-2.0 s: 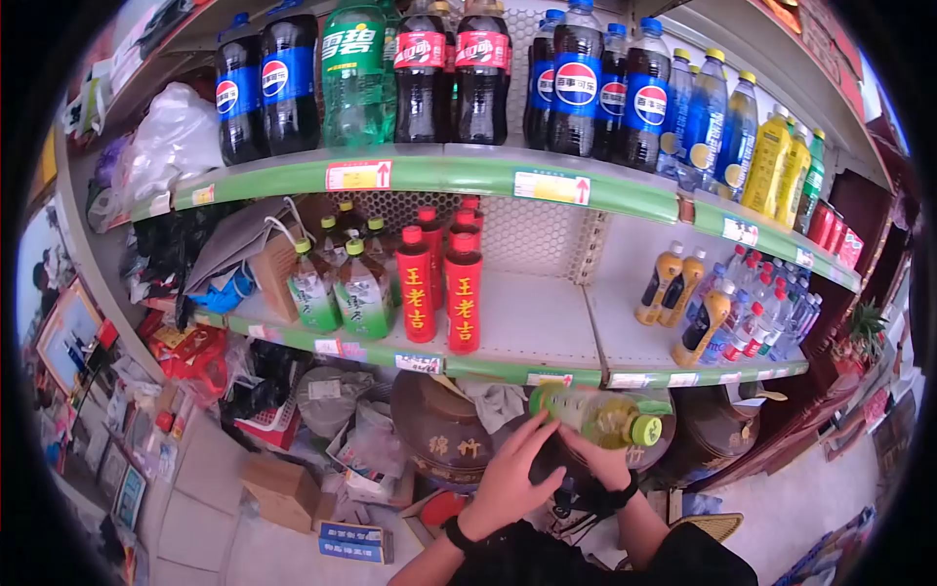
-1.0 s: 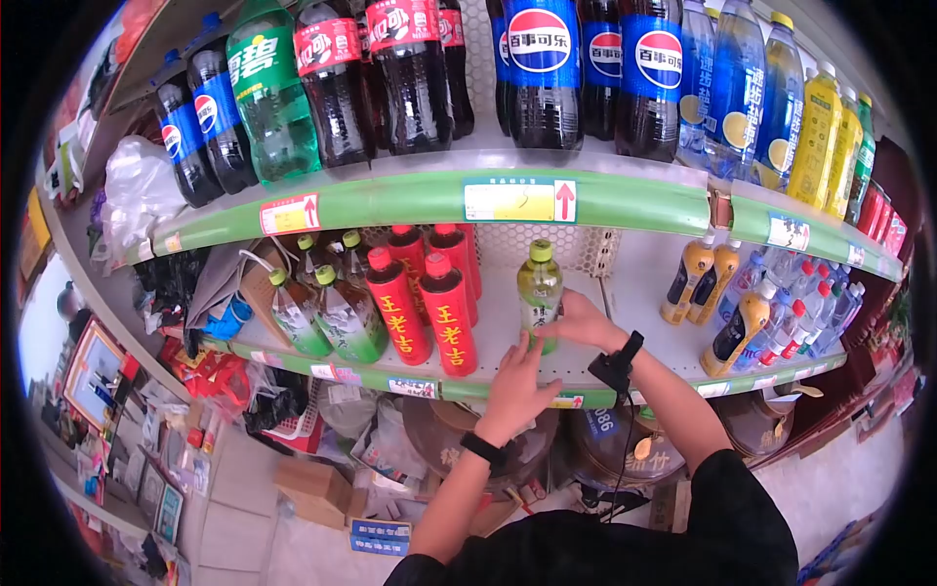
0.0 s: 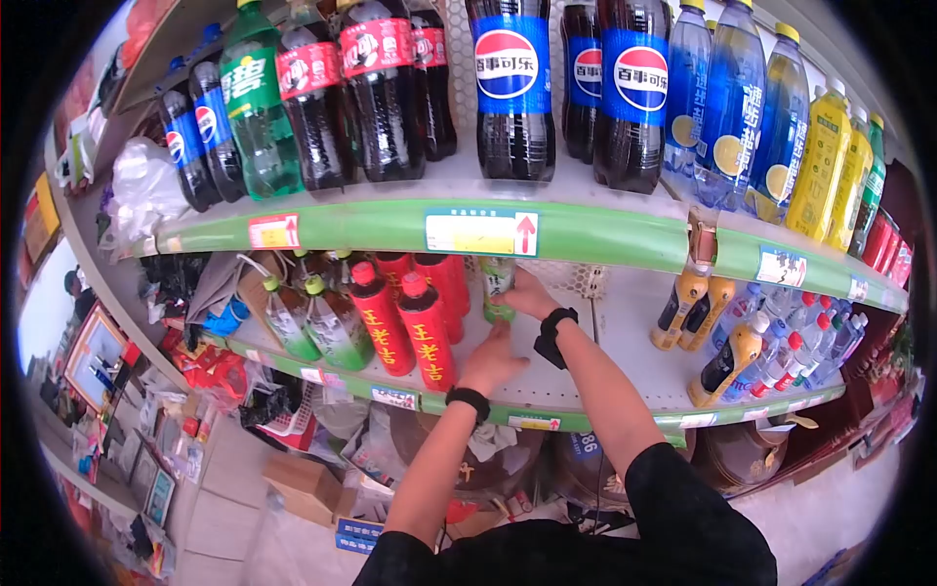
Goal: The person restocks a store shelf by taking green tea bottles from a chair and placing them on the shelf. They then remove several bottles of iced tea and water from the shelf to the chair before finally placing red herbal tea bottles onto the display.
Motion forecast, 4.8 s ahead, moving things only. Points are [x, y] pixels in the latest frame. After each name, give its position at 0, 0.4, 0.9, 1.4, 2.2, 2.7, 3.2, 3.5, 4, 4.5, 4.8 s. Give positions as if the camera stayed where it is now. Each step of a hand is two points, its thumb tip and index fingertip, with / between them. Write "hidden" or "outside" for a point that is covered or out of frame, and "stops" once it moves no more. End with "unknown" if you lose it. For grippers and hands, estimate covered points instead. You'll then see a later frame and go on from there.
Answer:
left hand: [523, 362]/[501, 319] [525, 453]/[527, 425] [494, 579]/[495, 569] outside/[581, 575] outside outside outside outside outside stops
right hand: [492, 300]/[493, 271] [512, 320]/[516, 292] [580, 558]/[585, 540] outside outside outside outside outside outside outside outside

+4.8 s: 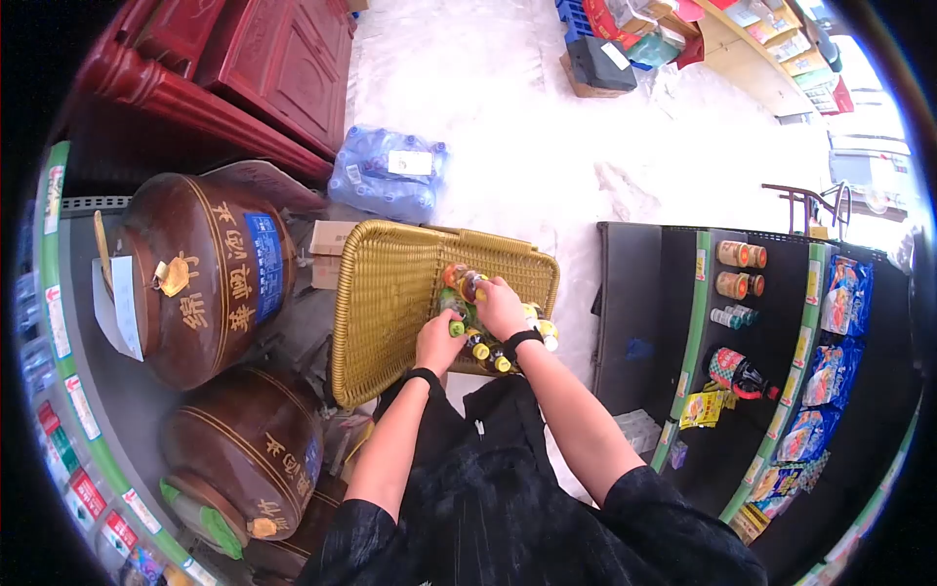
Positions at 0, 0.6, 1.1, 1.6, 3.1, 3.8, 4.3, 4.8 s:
green tea bottle: [454, 312] [419, 319] [420, 327] [419, 335] hidden [429, 372] [526, 516] [528, 576]
left hand: [465, 336]/[456, 322] [425, 346]/[411, 337] [429, 353]/[415, 343] [431, 365]/[416, 355] unknown
right hand: [480, 302]/[479, 288] [471, 323]/[476, 309] [474, 326]/[475, 314] [484, 305]/[486, 292] [478, 312]/[485, 288] [518, 327]/[526, 296] [533, 508]/[517, 490] [529, 562]/[508, 556]

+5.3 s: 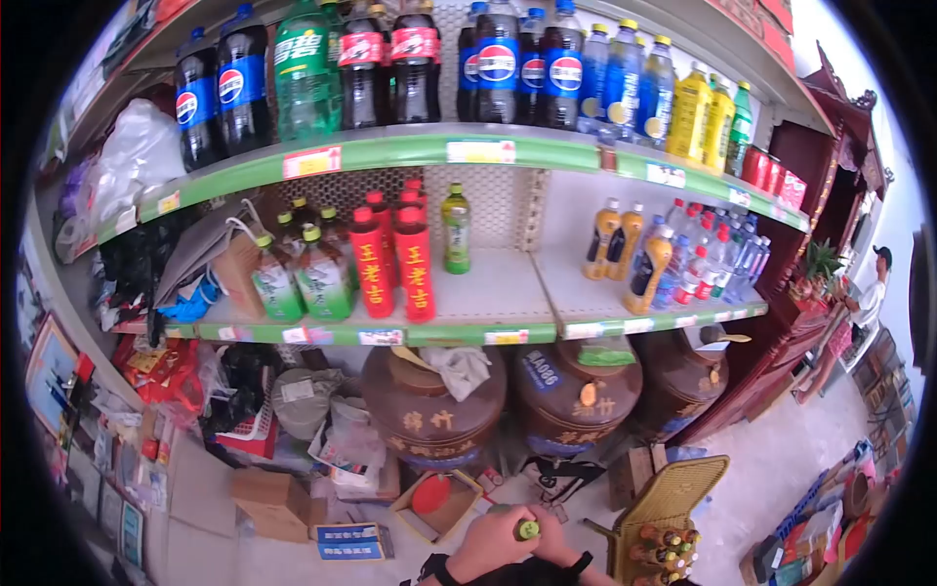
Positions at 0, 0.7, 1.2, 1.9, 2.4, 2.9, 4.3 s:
green tea bottle: [527, 529] [486, 390] [504, 284] [466, 254] [449, 256] stops
left hand: [540, 537]/[529, 521] [520, 443]/[518, 416] [519, 343]/[497, 305] [501, 326]/[481, 306] [490, 321]/[474, 306] [487, 385]/[478, 376] outside
right hand: [511, 538]/[515, 513] [492, 408]/[493, 373] [495, 306]/[505, 280] [464, 290]/[473, 269] [450, 295]/[454, 264] [468, 294]/[472, 268] outside

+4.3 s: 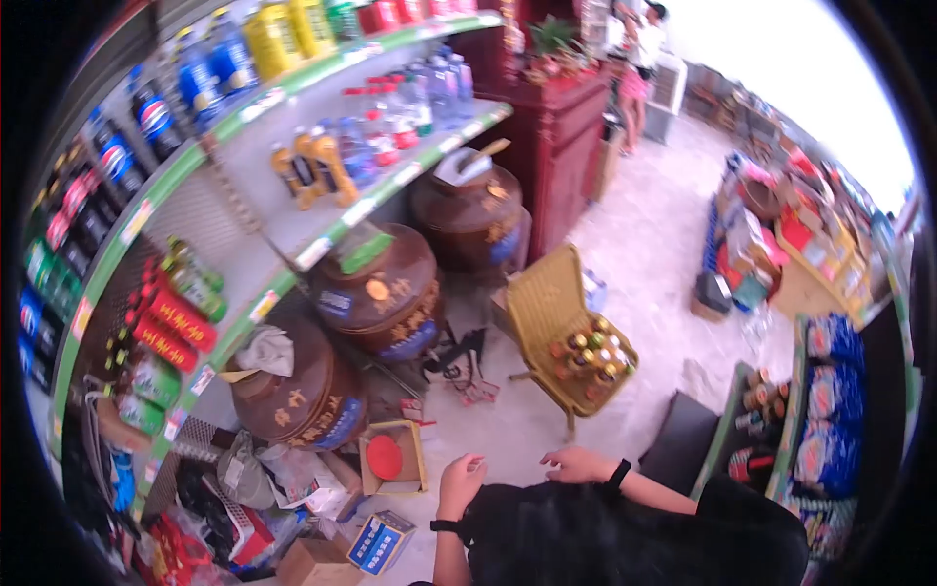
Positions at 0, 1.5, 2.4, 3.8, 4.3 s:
iced tea bottle with yellow cap: [567, 353] [575, 317] [573, 310] [560, 401] [427, 449]
left hand: [484, 465]/[480, 458] [579, 349]/[577, 340] [573, 324]/[570, 333] [573, 401]/[557, 393] [444, 449]/[425, 442]
right hand: [547, 476]/[542, 463] [587, 355]/[588, 356] [571, 331]/[573, 323] [536, 428]/[530, 401] [429, 463]/[420, 437]

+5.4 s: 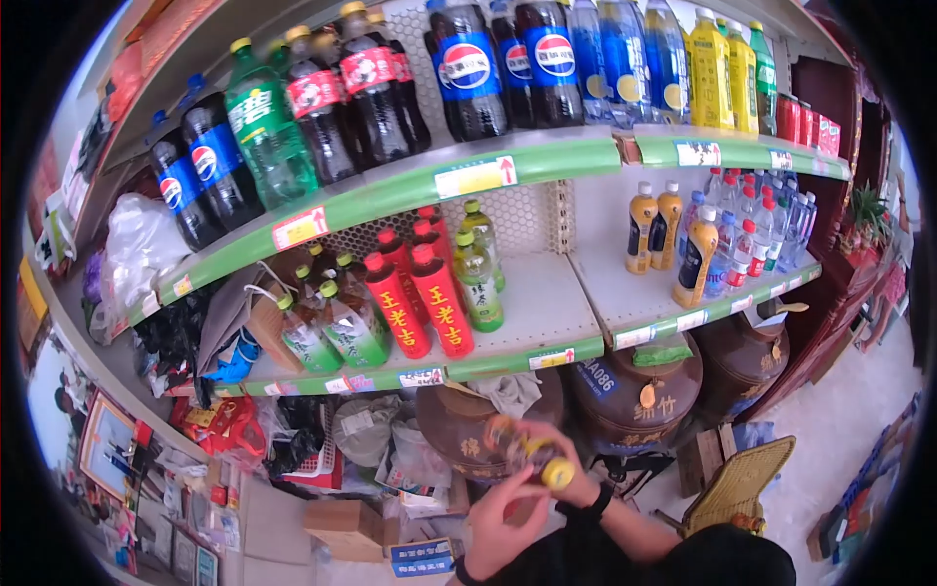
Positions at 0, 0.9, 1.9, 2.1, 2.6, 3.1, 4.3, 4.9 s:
iced tea bottle with yellow cap: [527, 451] [571, 248] [556, 233] stops
left hand: [546, 499]/[530, 475] [597, 310]/[577, 280] [510, 475]/[506, 471] [497, 543]/[493, 536] [578, 541]/[577, 537] outside [735, 550]/[743, 544] [729, 541]/[733, 540]
right hand: [516, 479]/[521, 430] [569, 273]/[574, 257] [574, 269]/[578, 254] [612, 371]/[607, 358] outside/[603, 577] outside [739, 568]/[734, 570] [729, 559]/[723, 562]

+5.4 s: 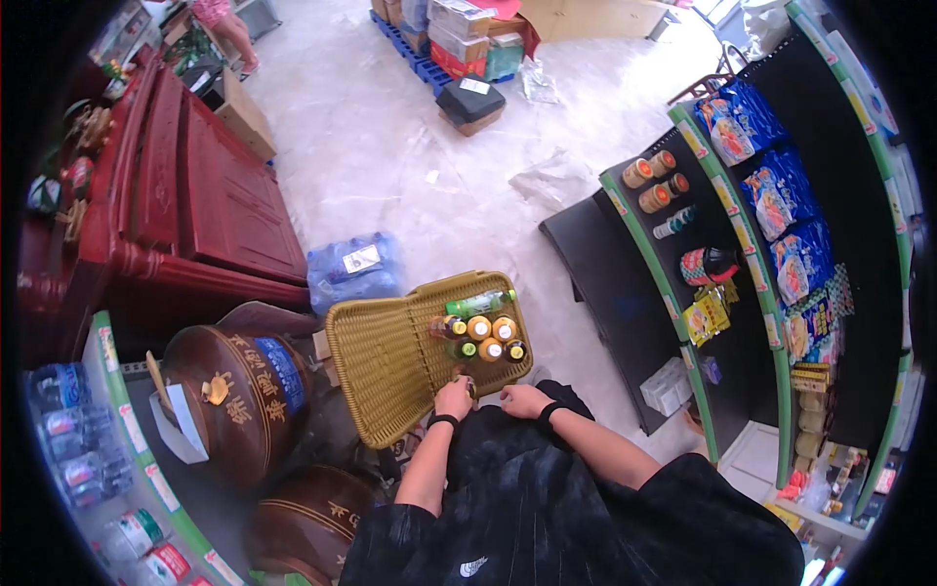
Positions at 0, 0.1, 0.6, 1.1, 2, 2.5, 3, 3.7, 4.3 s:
iced tea bottle with yellow cap: [463, 382] [464, 388] [528, 431] [574, 515] outside outside outside stops
left hand: [470, 396]/[466, 386] [476, 400]/[470, 390] [538, 436]/[520, 433] [601, 511]/[583, 515] outside outside outside outside outside
right hand: [504, 406]/[502, 398] [503, 408]/[498, 395] [529, 435]/[506, 405] [564, 494]/[535, 482] outside outside outside outside outside/[504, 585]

